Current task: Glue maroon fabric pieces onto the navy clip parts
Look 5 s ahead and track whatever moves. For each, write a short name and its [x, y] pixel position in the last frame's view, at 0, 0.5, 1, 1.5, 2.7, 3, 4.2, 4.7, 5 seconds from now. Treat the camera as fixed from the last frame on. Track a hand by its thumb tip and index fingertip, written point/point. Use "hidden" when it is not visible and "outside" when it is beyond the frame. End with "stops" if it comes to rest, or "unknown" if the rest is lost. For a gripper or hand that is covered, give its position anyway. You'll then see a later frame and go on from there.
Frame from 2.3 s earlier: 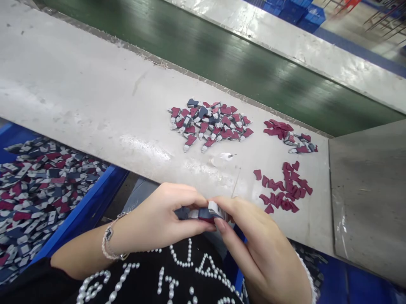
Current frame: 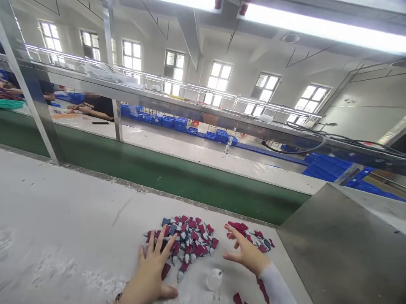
pile of maroon and navy clip parts: [185, 239] [162, 239] [83, 252] outside hidden hidden hidden hidden hidden
left hand: [171, 297]/[176, 235] [168, 273]/[165, 232] [92, 270]/[79, 241] outside outside [38, 276]/[35, 254] unknown
right hand: [223, 256]/[222, 229] [184, 253]/[165, 214] [93, 243]/[90, 235] outside [45, 254]/[41, 245] [158, 204]/[161, 199] outside outside unknown

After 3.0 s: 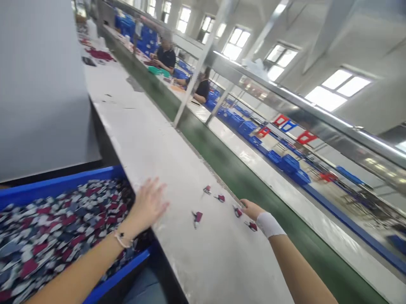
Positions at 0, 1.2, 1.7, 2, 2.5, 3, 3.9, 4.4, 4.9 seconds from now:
left hand: [166, 202]/[165, 186] outside unknown
right hand: [238, 206]/[239, 202] [95, 248]/[96, 228] outside unknown

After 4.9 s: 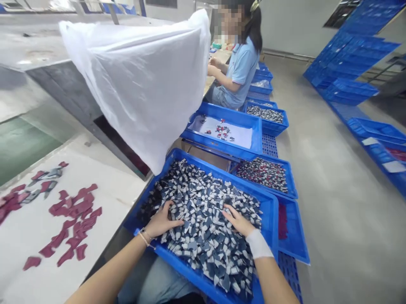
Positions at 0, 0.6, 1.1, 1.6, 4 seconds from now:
white cover sheet: [147, 84] [147, 84] [186, 77] [176, 103] [176, 103]
right hand: [224, 212]/[224, 208] [218, 217]/[221, 210] [221, 219]/[221, 212] [223, 214]/[225, 208] [208, 241]/[209, 210]

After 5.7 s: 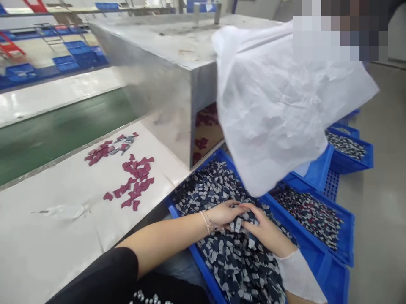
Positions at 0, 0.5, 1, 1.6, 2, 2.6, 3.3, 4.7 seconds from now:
handful of navy clip parts: [239, 221] [204, 243] outside hidden hidden hidden hidden hidden
left hand: [249, 207]/[245, 205] [205, 239]/[207, 217] outside unknown
right hand: [244, 221]/[241, 205] [203, 246]/[206, 219] outside outside/[37, 284] [237, 277]/[243, 266] [235, 257]/[240, 252] [238, 252]/[240, 249] [231, 250]/[232, 242]

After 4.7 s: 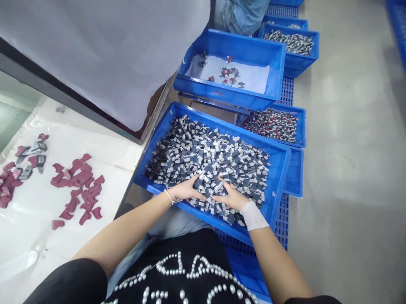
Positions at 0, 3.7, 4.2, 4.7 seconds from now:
handful of navy clip parts: [209, 187] outside stops
right hand: [216, 192]/[216, 185] outside unknown

